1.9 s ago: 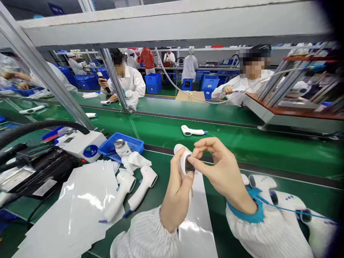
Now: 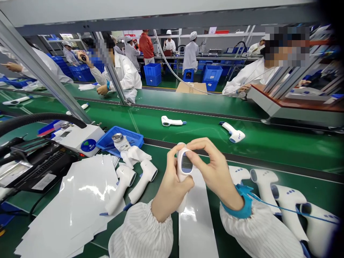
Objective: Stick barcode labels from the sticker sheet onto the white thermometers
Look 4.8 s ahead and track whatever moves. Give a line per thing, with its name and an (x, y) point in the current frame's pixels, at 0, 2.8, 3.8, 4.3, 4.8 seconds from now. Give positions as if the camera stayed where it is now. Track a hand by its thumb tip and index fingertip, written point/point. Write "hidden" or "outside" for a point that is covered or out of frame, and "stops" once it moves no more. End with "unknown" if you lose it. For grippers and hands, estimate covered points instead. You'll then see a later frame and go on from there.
white thermometer with blue trim: (184, 166) (159, 123) stops
white thermometer with blue trim: (233, 133) (196, 129) (135, 194) (139, 195) (144, 197)
blank glossy backing sheet: (196, 219) (196, 219) (206, 215) (76, 217) (108, 189)
left hand: (191, 177)/(183, 147) (184, 172)/(189, 171) (148, 184)/(133, 166) unknown
right hand: (187, 154)/(187, 151) (197, 129)/(196, 124) (209, 196)/(215, 205) (105, 179)/(108, 174) (214, 191)/(212, 185)

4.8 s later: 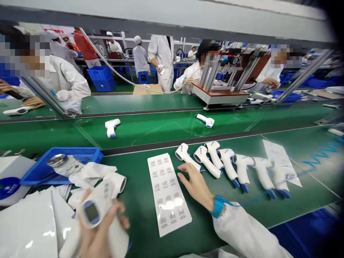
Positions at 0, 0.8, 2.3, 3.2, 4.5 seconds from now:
white thermometer with blue trim: (103, 211) (156, 182) (153, 176) (154, 177) (128, 125)
white thermometer with blue trim: (206, 120) (206, 120) (206, 120) (206, 120) (161, 124)
left hand: (118, 205)/(99, 192) (165, 180)/(152, 169) (168, 183)/(157, 167) (163, 179)/(157, 168) (145, 178)/(144, 171)
right hand: (181, 174)/(178, 170) (177, 190)/(177, 194) (160, 172)/(162, 173) (161, 171)/(162, 172) (157, 123)/(159, 120)

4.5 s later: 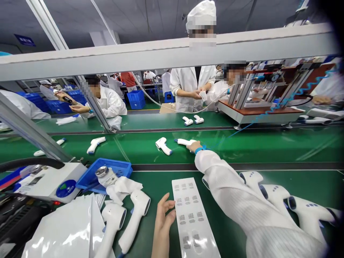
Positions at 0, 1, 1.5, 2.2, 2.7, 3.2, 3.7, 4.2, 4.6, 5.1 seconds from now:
white thermometer with blue trim: (187, 143) (187, 216) (187, 215) (188, 216) (188, 217) (188, 218) (188, 218) (187, 219) (186, 211) (187, 216)
left hand: (171, 204)/(168, 194) (195, 210)/(180, 192) (194, 212)/(181, 193) (195, 219)/(182, 193) (196, 218)/(182, 192) (189, 212)/(181, 194) (189, 213)/(181, 194) (187, 211)/(183, 195) (186, 207)/(182, 196) (189, 212)/(182, 196)
right hand: (183, 142)/(185, 139) (201, 208)/(199, 210) (205, 247)/(209, 251) (189, 202)/(189, 204) (187, 200)/(188, 203) (188, 200)/(188, 203) (187, 199)/(188, 201) (188, 214)/(183, 198) (191, 203)/(194, 206) (191, 205)/(192, 195)

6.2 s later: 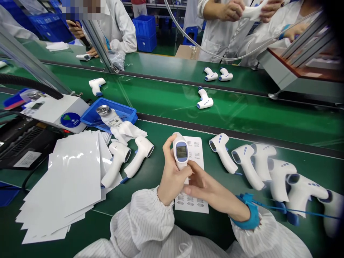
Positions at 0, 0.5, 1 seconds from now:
white thermometer with blue trim: (181, 155) (226, 99) (222, 98)
white thermometer with blue trim: (204, 100) (204, 100) (180, 86)
left hand: (191, 168)/(176, 136) (177, 157)/(178, 148) (162, 152)/(159, 142)
right hand: (183, 187)/(177, 161) (215, 106)/(221, 102) (181, 96)/(182, 93)

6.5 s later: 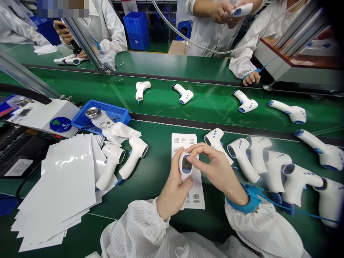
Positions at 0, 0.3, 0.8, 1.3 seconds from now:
left hand: (192, 176)/(182, 148) (193, 176)/(182, 148) (186, 169)/(183, 148) (187, 170)/(183, 148)

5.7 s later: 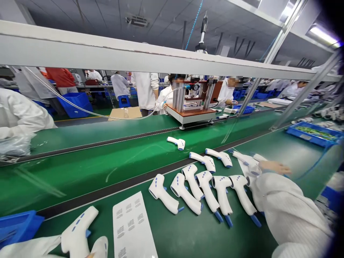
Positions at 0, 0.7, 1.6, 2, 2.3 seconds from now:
white thermometer with blue trim: (177, 143) (166, 156) (178, 251) stops

